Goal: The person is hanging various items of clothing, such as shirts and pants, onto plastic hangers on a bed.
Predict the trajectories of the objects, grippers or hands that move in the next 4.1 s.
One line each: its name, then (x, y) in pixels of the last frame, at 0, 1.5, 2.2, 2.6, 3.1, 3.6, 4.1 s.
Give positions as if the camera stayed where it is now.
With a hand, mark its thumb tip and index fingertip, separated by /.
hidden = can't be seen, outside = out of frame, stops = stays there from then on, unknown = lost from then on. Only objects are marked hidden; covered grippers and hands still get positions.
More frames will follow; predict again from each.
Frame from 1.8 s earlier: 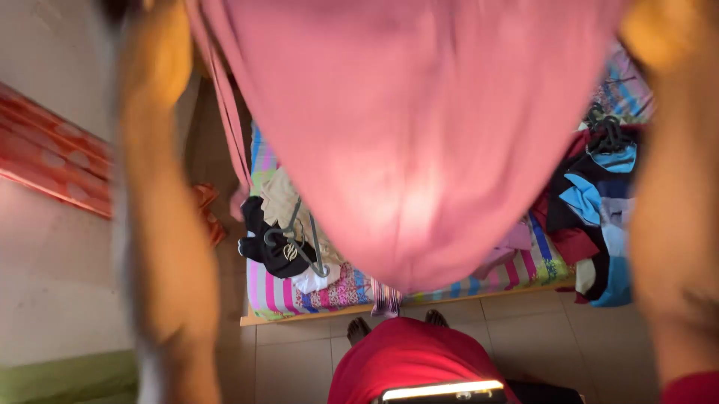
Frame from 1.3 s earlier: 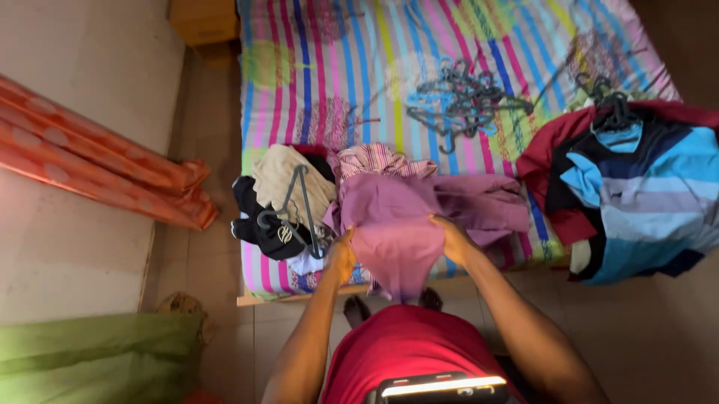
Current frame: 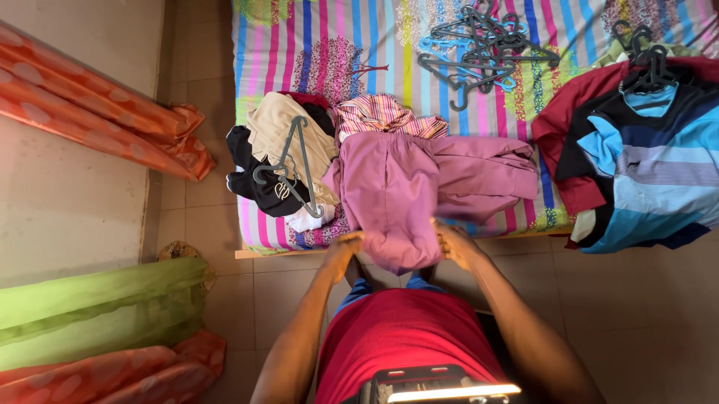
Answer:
pink trousers: (390, 202) (411, 126) (417, 83) (402, 72) (417, 113) (403, 150) (369, 133)
left hand: (362, 238)/(364, 234) (324, 78)/(324, 95) outside outside (326, 92)/(310, 58) (324, 98)/(321, 89) (345, 175)/(345, 174)
right hand: (432, 221)/(426, 229) (489, 51)/(489, 49) outside outside (533, 37)/(559, 13) (450, 56)/(460, 43) (400, 156)/(406, 144)

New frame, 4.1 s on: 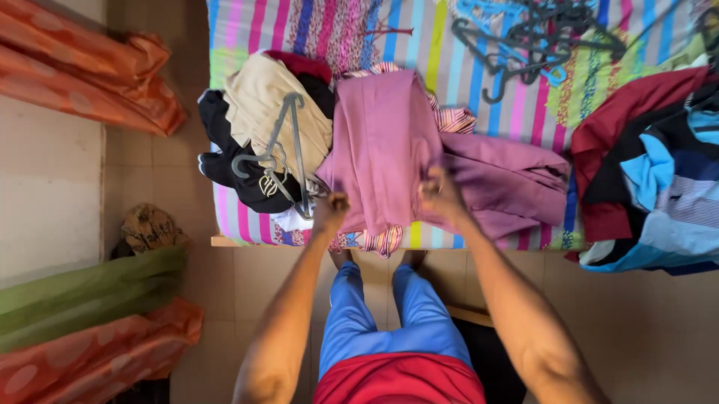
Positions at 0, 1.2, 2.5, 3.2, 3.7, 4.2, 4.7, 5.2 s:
pink trousers: (384, 151) (377, 121) (384, 131) (386, 135) (387, 136) (386, 142) (384, 148) (386, 151)
left hand: (348, 203)/(347, 198) (341, 80)/(341, 82) (381, 208)/(377, 201) (390, 216)/(383, 206) (388, 211)/(381, 202) (362, 221)/(356, 221) (366, 239)/(368, 226) (364, 245)/(367, 235)
right hand: (419, 193)/(427, 172) (406, 20)/(408, 25) (383, 207)/(381, 188) (392, 199)/(392, 201) (393, 205)/(391, 204) (418, 208)/(420, 200) (415, 228)/(411, 219) (413, 235)/(411, 227)

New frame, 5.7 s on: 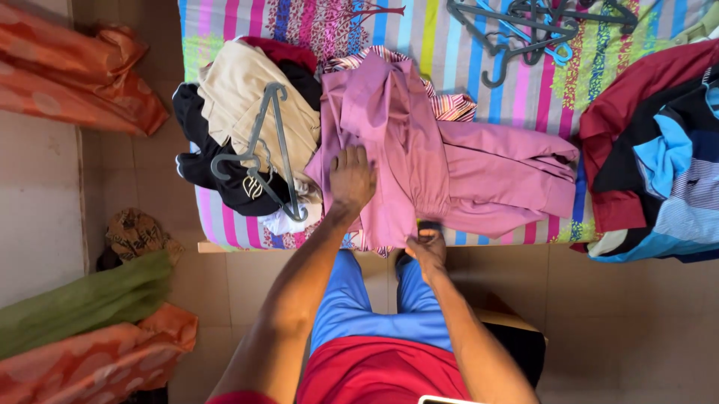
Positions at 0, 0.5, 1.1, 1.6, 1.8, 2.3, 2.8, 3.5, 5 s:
pink trousers: (388, 151) (390, 152) (394, 220) (390, 259) (386, 271) (395, 256) (397, 392) outside (384, 329)
left hand: (375, 167)/(365, 154) (353, 114)/(352, 100) (409, 124)/(408, 114) (444, 304)/(427, 290) (432, 327)/(419, 311) (399, 318)/(403, 306) outside outside (350, 307)/(360, 290)
right hand: (408, 236)/(418, 233) (417, 236)/(413, 230) (450, 271)/(441, 243) (458, 274)/(438, 280) (455, 273)/(439, 279) (451, 235)/(448, 241) (569, 320)/(475, 314) unknown

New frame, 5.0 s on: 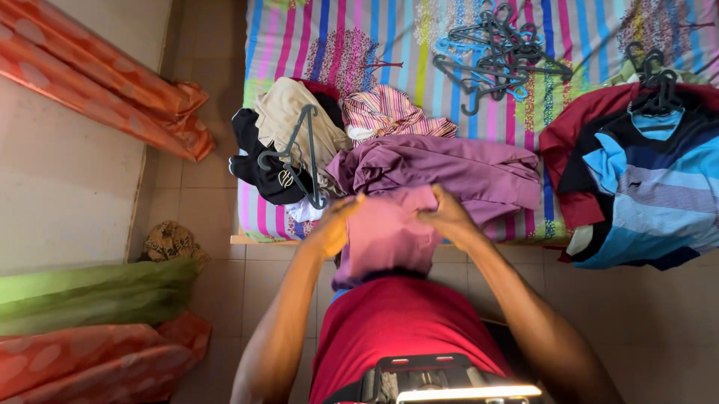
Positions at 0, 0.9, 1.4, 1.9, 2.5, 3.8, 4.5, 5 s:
pink trousers: (388, 233) (401, 196) (402, 173) (410, 173) (391, 167) (548, 146) (410, 159) (395, 152)
left hand: (361, 199)/(369, 199) (361, 159)/(361, 165) (358, 136)/(362, 134) (351, 126)/(352, 146) (342, 108)/(349, 116) (447, 122)/(451, 118) (317, 163)/(329, 155) (331, 161)/(327, 150)
right hand: (416, 215)/(420, 202) (461, 130)/(459, 156) (459, 126)/(463, 149) (473, 120)/(477, 144) (452, 130)/(449, 138) (616, 69)/(614, 63) (419, 140)/(421, 136) (396, 137)/(387, 120)

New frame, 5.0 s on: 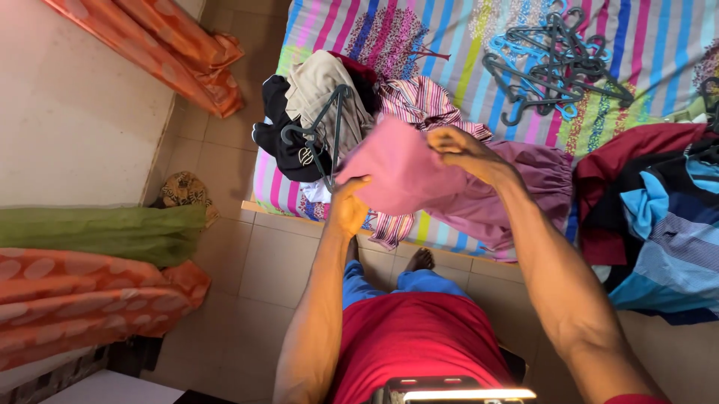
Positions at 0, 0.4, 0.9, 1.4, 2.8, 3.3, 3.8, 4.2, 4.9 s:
pink trousers: (433, 180) (453, 182) (459, 160) (454, 149) (500, 214) (505, 219) (509, 226) (511, 225) (517, 227)
grey plastic hanger: (322, 135) (322, 135) (322, 135) (347, 144) (434, 205) (468, 226) (450, 215) (446, 228) (455, 233)
left hand: (363, 177)/(361, 163) (393, 179)/(394, 177) (374, 174)/(380, 174) (346, 167)/(333, 173) (395, 233)/(396, 220) (427, 252)/(432, 235) (453, 238)/(437, 198) (443, 232)/(442, 201) (449, 225)/(449, 210)
right hand: (436, 161)/(431, 140) (425, 160)/(426, 151) (424, 166)/(436, 170) (415, 168)/(409, 161) (447, 183)/(443, 181) (461, 194)/(467, 190) (454, 203)/(454, 199) (457, 200)/(457, 197) (457, 207)/(458, 206)

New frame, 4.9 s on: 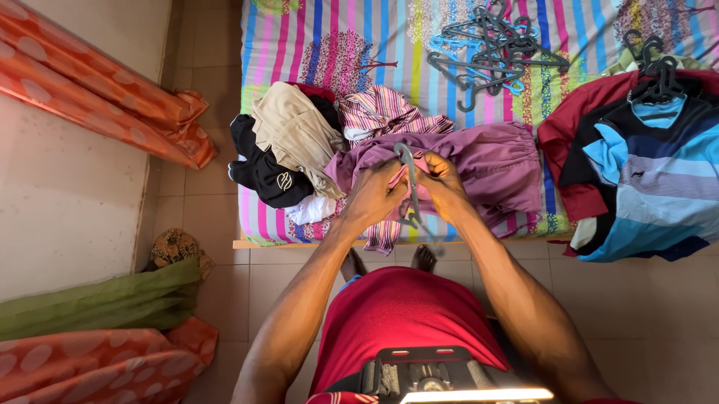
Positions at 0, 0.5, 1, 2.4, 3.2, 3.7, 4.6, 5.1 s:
pink trousers: (466, 171) (469, 170) (460, 174) (386, 176) (449, 170) (460, 172) (458, 175) (444, 164)
grey plastic hanger: (412, 191) (414, 187) (416, 183) (487, 174) (475, 120) (475, 103) (475, 94) (463, 72)
left hand: (404, 184)/(401, 171) (398, 169)/(395, 168) (397, 175)/(381, 180) (250, 158)/(253, 144) (377, 170)/(377, 160) (408, 106)/(403, 106) (428, 130)/(401, 120) (430, 100)/(406, 99)
right hand: (411, 170)/(412, 170) (418, 180)/(439, 186) (426, 208)/(423, 205) (498, 178)/(501, 178) (498, 77)/(503, 65) (491, 35)/(502, 25) (462, 47)/(468, 35) (597, 70)/(606, 97)

